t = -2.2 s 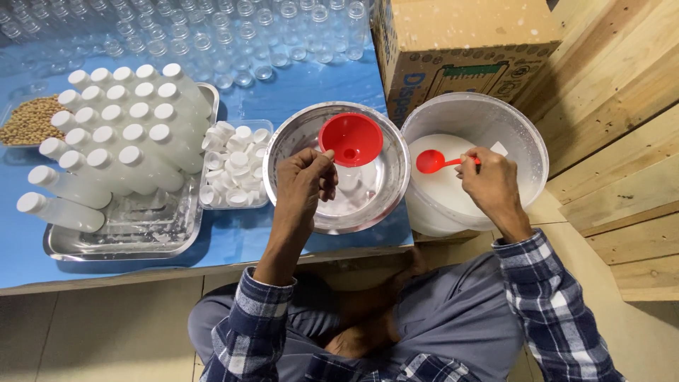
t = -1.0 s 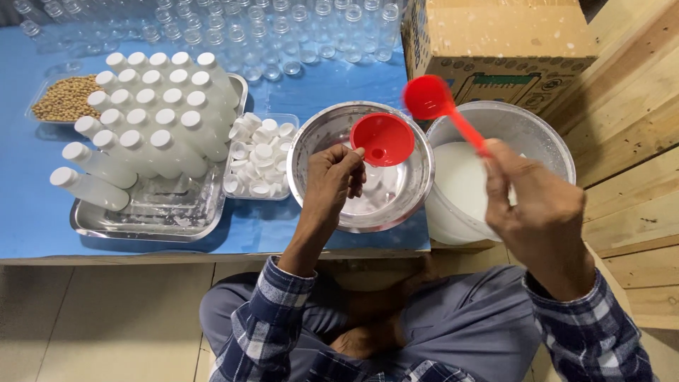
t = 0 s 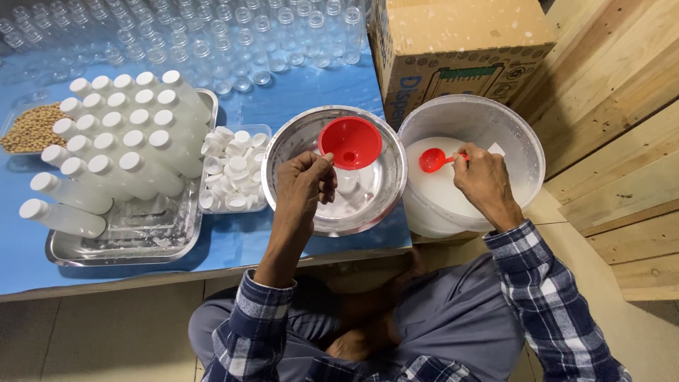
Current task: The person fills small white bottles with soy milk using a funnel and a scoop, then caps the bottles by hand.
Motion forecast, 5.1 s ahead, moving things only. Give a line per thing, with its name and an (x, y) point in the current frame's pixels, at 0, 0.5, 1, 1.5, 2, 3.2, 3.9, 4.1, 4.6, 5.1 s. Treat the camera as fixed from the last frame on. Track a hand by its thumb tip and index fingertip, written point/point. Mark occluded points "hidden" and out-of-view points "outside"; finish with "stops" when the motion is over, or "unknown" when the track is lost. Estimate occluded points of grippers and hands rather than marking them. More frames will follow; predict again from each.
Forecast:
red plastic scoop: (443, 160) (445, 127) (361, 133) (450, 136) (446, 169) (377, 132) (442, 148) (439, 162) (442, 162) (448, 129)
right hand: (458, 157)/(458, 159) (502, 111)/(494, 116) (395, 171)/(388, 149) (487, 151)/(481, 143) (463, 162)/(464, 165) (427, 149)/(425, 139) (464, 151)/(465, 149) (456, 158)/(457, 158) (464, 157)/(463, 157) (513, 114)/(504, 121)

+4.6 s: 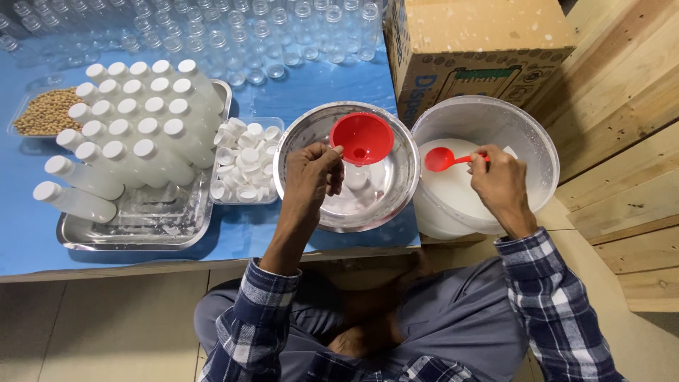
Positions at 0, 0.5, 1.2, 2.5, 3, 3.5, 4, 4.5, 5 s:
red plastic scoop: (452, 160) (462, 125) (420, 104) (450, 162) (462, 130) (386, 126) (457, 134) (443, 160) (440, 159)
right hand: (475, 155)/(473, 155) (529, 111)/(519, 119) (470, 144)/(470, 128) (466, 155)/(466, 155) (517, 115)/(511, 121) (429, 150)/(427, 136) (496, 142)/(491, 136) (460, 153)/(461, 154) (465, 153)/(464, 154)

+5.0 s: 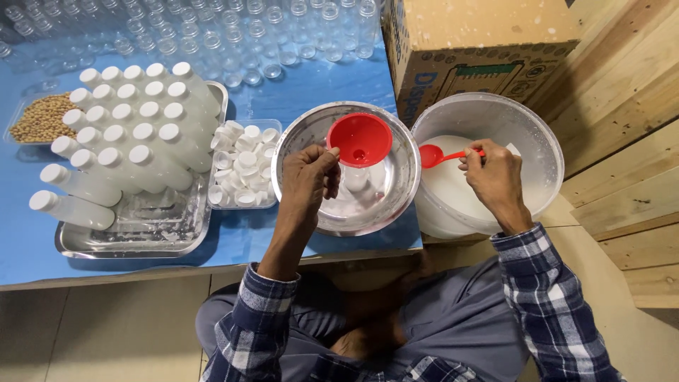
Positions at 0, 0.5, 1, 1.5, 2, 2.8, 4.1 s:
red plastic scoop: (441, 158) (451, 120) (379, 147) (458, 138) (443, 158) (441, 158) (407, 124)
right hand: (467, 152)/(466, 152) (517, 111)/(509, 115) (411, 172)/(401, 170) (492, 146)/(493, 142) (455, 155)/(458, 154) (455, 152)/(457, 154) (467, 165)/(466, 148)

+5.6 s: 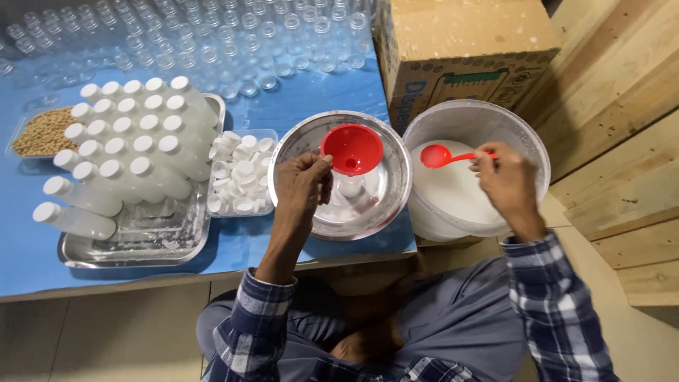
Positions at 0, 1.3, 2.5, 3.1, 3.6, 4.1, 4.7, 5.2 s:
red plastic scoop: (450, 158) (462, 149) (450, 161) (434, 119) (372, 148) (452, 162) stops
right hand: (476, 154)/(476, 153) (493, 151)/(494, 147) (471, 158)/(472, 155) (496, 116)/(493, 114) (423, 188)/(410, 175) (471, 157)/(475, 156) (460, 164)/(464, 162) (470, 160)/(472, 159)

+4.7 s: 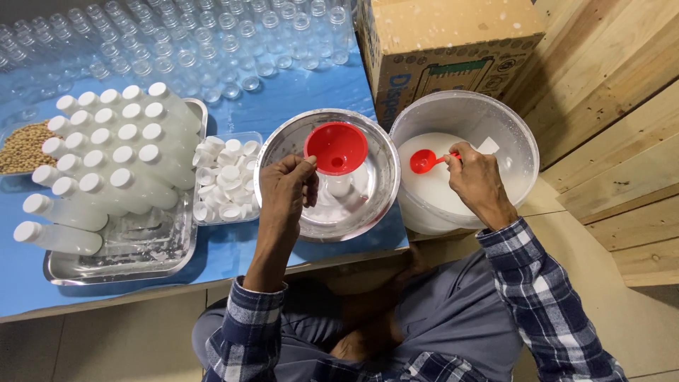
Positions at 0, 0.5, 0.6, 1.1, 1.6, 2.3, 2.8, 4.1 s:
red plastic scoop: (435, 161) (434, 156) (435, 150) (380, 125) (403, 110) (428, 160) (430, 157) (416, 115)
right hand: (446, 155)/(450, 153) (455, 151)/(457, 149) (460, 147)/(461, 145) (430, 139)/(432, 128) (453, 151)/(456, 136) (440, 153)/(442, 151) (449, 150)/(450, 148) (473, 140)/(475, 132)

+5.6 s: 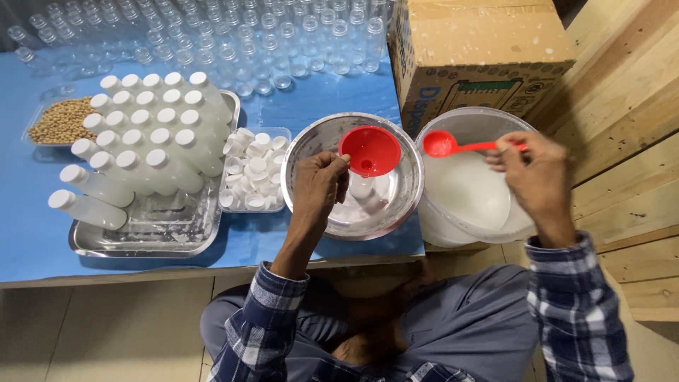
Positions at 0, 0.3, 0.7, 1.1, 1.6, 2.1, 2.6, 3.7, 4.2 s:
red plastic scoop: (457, 147) (442, 115) (389, 156) (461, 132) (450, 172) (449, 173) (453, 170) (411, 139) (459, 124)
right hand: (499, 141)/(496, 142) (509, 113)/(507, 109) (438, 186)/(409, 179) (504, 151)/(503, 145) (464, 167)/(468, 166) (464, 169)/(465, 166) (467, 167)/(469, 164) (447, 152)/(452, 139) (494, 145)/(497, 135)

